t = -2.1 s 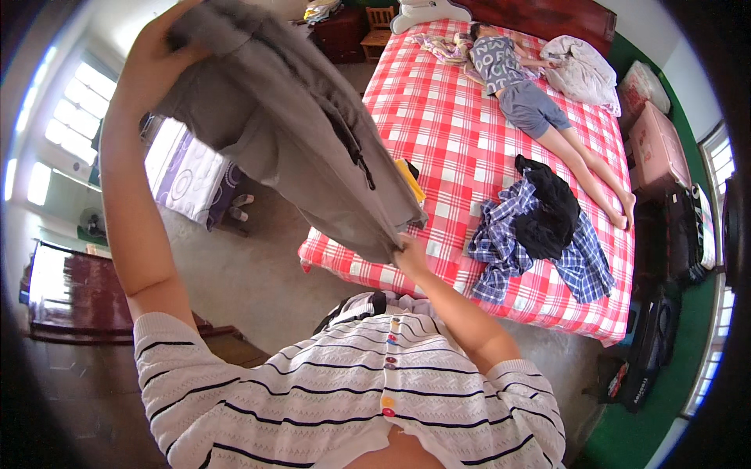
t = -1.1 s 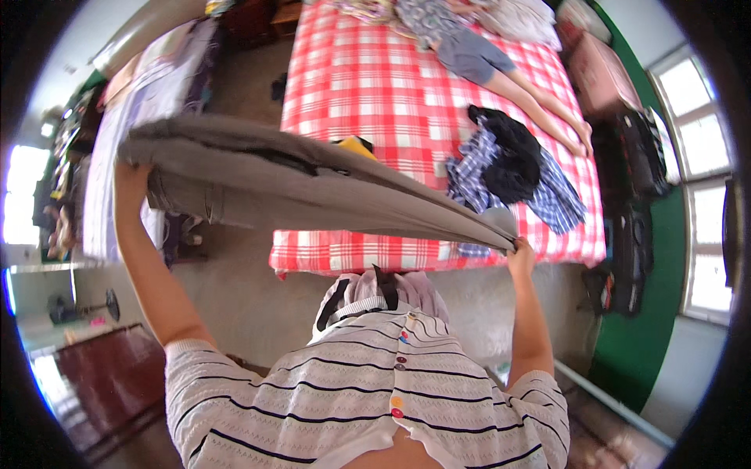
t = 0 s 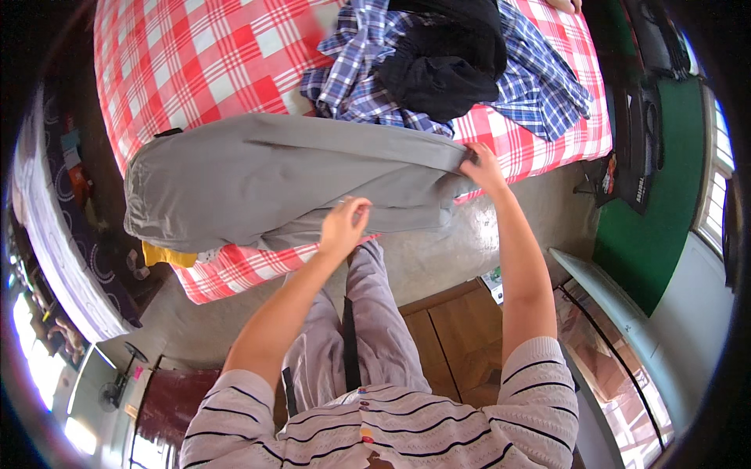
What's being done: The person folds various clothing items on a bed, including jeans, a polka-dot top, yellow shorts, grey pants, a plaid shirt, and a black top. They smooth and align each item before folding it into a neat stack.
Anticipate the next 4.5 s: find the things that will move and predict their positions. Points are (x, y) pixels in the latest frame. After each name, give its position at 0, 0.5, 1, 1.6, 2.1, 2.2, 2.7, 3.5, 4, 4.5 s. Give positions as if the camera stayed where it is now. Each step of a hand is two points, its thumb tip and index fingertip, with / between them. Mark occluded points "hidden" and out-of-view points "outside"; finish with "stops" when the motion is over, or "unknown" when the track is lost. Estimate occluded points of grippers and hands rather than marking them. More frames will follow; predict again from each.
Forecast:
grey pants: (293, 182) (304, 184) (313, 201) (301, 190) (400, 197) (401, 198) (414, 205) (323, 205) (324, 208) (299, 182)
left hand: (361, 211)/(363, 204) (407, 184)/(399, 191) (412, 268)/(406, 264) (448, 179)/(459, 171) (481, 164)/(464, 169) (484, 170)/(467, 176) (483, 201)/(487, 201) (307, 160)/(301, 143) (336, 157)/(330, 148) (362, 232)/(363, 223)
right hand: (467, 158)/(465, 145) (472, 165)/(473, 144) (492, 201)/(488, 197) (467, 239)/(464, 232) (480, 192)/(480, 191) (480, 181)/(482, 182) (473, 218)/(483, 197) (503, 229)/(496, 227) (512, 205)/(507, 201) (509, 204)/(507, 201)

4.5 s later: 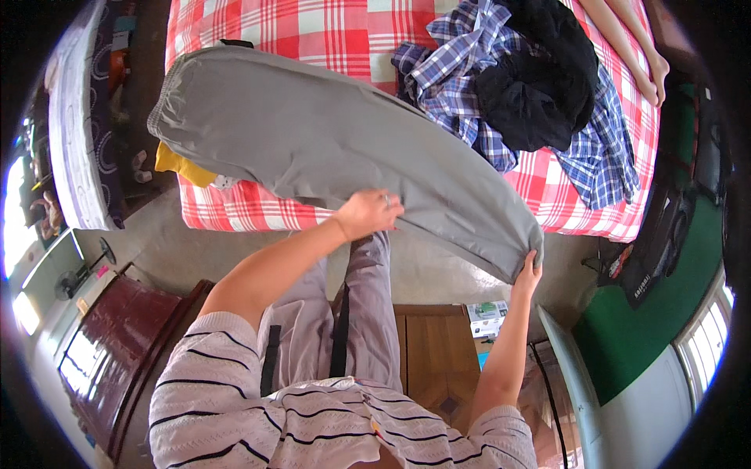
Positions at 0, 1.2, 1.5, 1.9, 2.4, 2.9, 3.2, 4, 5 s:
grey pants: (346, 147) (372, 184) (384, 185) (387, 184) (399, 175) (376, 179) (354, 171) (322, 160) (232, 281)
left hand: (390, 221)/(396, 212) (411, 158)/(410, 151) (405, 172)/(400, 167) (403, 175)/(400, 170) (391, 187)/(387, 181) (414, 153)/(413, 145) (407, 147)/(404, 140) (268, 102)/(275, 80) (125, 212)/(125, 200)
right hand: (534, 250)/(531, 245) (533, 232)/(537, 230) (509, 283)/(511, 279) (493, 279)/(499, 275) (493, 290)/(498, 289) (524, 229)/(526, 222) (512, 220)/(515, 215) (538, 292)/(544, 286) (546, 417)/(550, 411)

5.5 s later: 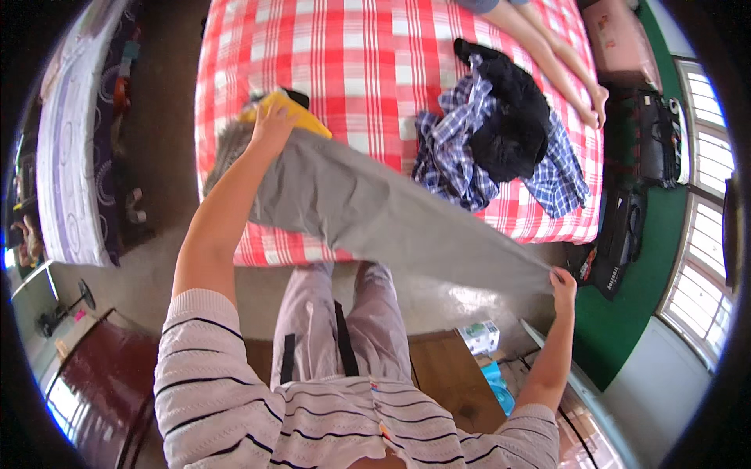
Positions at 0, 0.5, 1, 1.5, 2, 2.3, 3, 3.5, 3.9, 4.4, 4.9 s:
grey pants: (370, 211) (357, 198) (282, 183) (316, 181) (279, 173) (239, 169) (259, 173) (236, 178) (262, 178) (256, 173) (239, 157)
left hand: (285, 130)/(297, 118) (448, 287)/(443, 251) (313, 222)/(310, 214) (244, 186)/(235, 176) (300, 221)/(288, 185) (274, 238)/(260, 203) (270, 207)/(258, 198) (220, 206)/(216, 214) (262, 223)/(255, 224) (254, 205)/(236, 206) (202, 170)/(207, 167)
right hand: (552, 275)/(554, 270) (502, 270)/(504, 268) (350, 168)/(352, 175) (414, 192)/(433, 195) (362, 223)/(378, 199) (275, 192)/(301, 163) (308, 127)/(316, 112) (278, 110)/(280, 98) (270, 107)/(275, 99) (288, 122)/(299, 105) (293, 116)/(305, 109)

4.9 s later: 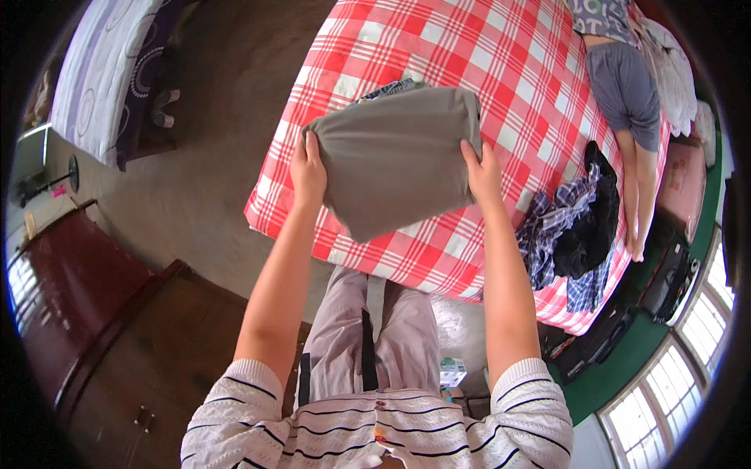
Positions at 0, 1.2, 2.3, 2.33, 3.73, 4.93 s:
grey pants: (393, 161) (384, 139) stops
blue plaid shirt: (549, 229) (562, 235) hidden hidden hidden outside
left hand: (316, 135)/(318, 132) (427, 203)/(441, 185) unknown
right hand: (459, 143)/(465, 139) (522, 241)/(540, 235) unknown

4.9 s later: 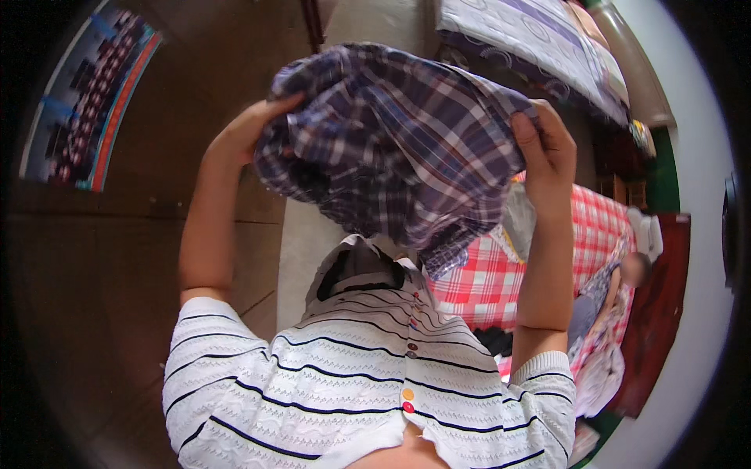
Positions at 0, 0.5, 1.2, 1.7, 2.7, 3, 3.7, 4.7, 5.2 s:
blue plaid shirt: (393, 147) (343, 218) (285, 232) (270, 216) (243, 283) (232, 289) (275, 266) (397, 264) (377, 249)
left hand: (302, 98)/(307, 116) (286, 217)/(280, 142) (252, 220)/(248, 213) (180, 191)/(186, 178) (150, 292)/(155, 260) (136, 306)/(140, 272) (166, 334)/(162, 301) (378, 346)/(358, 306) (327, 316)/(333, 297)
right hand: (509, 119)/(502, 111) (298, 178)/(284, 164) (335, 192)/(328, 175) (346, 167)/(334, 152) (316, 262)/(307, 235) (322, 272)/(316, 266) (409, 163)/(400, 158) (443, 163)/(431, 157) (442, 172)/(434, 168)

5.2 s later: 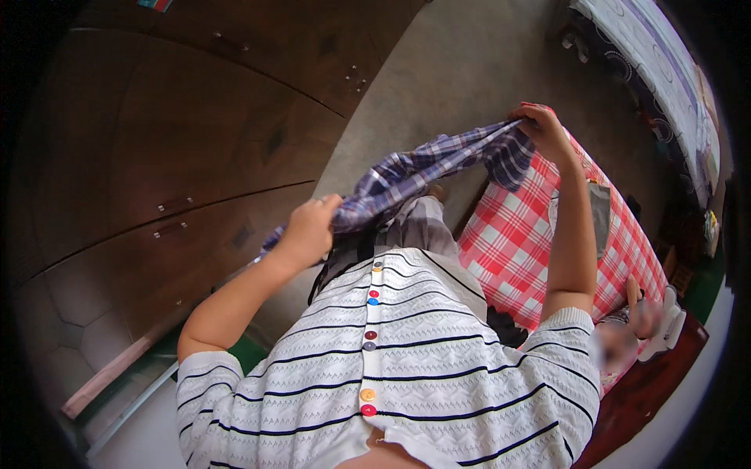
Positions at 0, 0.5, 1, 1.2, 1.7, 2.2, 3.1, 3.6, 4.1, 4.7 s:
blue plaid shirt: (411, 174) (393, 195) (345, 213) (339, 170) (415, 179) (388, 165) (473, 247) (519, 255) (605, 235) (589, 229)
left hand: (325, 224)/(340, 205) (329, 262)/(357, 254) (269, 256)/(296, 247) (295, 114)/(322, 82) (357, 136)/(354, 132) (345, 46)/(384, 46) (481, 230)/(465, 241) (543, 212)/(533, 213) (599, 238)/(621, 242) (578, 218)/(592, 225)
right hand: (520, 126)/(512, 118) (477, 112)/(467, 110) (360, 168)/(343, 158) (369, 193)/(350, 196) (450, 141)/(422, 137) (492, 126)/(466, 116) (467, 296)/(489, 258) (526, 273)/(521, 263) (603, 262)/(603, 262) (549, 278)/(554, 291)

